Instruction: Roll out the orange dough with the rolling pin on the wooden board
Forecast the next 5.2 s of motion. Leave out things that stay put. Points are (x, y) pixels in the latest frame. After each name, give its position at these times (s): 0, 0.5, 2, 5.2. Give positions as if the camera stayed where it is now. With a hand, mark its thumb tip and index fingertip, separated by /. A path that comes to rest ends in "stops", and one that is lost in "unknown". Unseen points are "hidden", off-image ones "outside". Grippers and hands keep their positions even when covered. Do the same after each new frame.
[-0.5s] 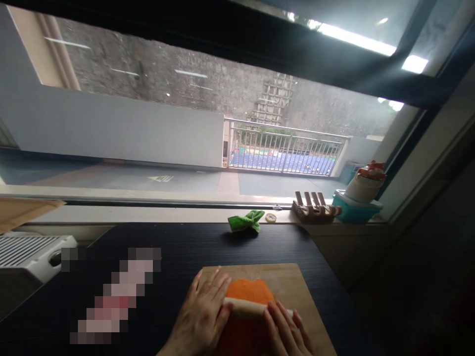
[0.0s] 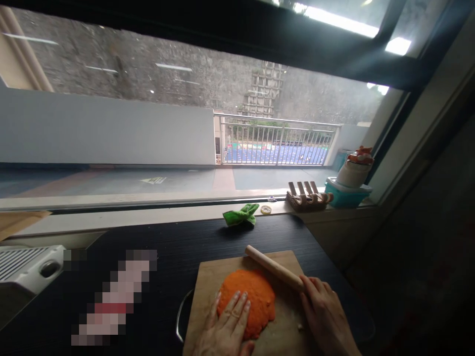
wooden rolling pin: (280, 271) (277, 272) (249, 280) (259, 260)
left hand: (253, 342)/(258, 302) (244, 327)/(250, 289) (240, 253)/(238, 246) (271, 240)/(266, 230)
right hand: (305, 292)/(297, 278) (303, 293)/(295, 280) (260, 264)/(264, 253) (273, 264)/(278, 252)

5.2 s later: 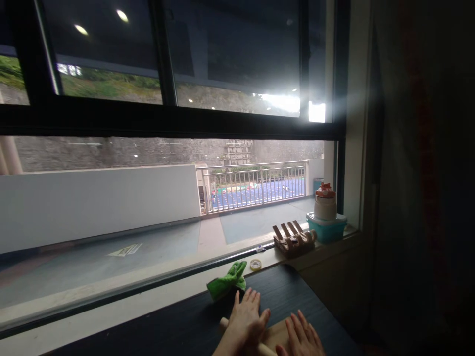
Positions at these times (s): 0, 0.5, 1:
wooden rolling pin: (258, 346) outside outside
left hand: (268, 309)/(261, 295) (258, 321)/(255, 307) (249, 352)/(248, 329)

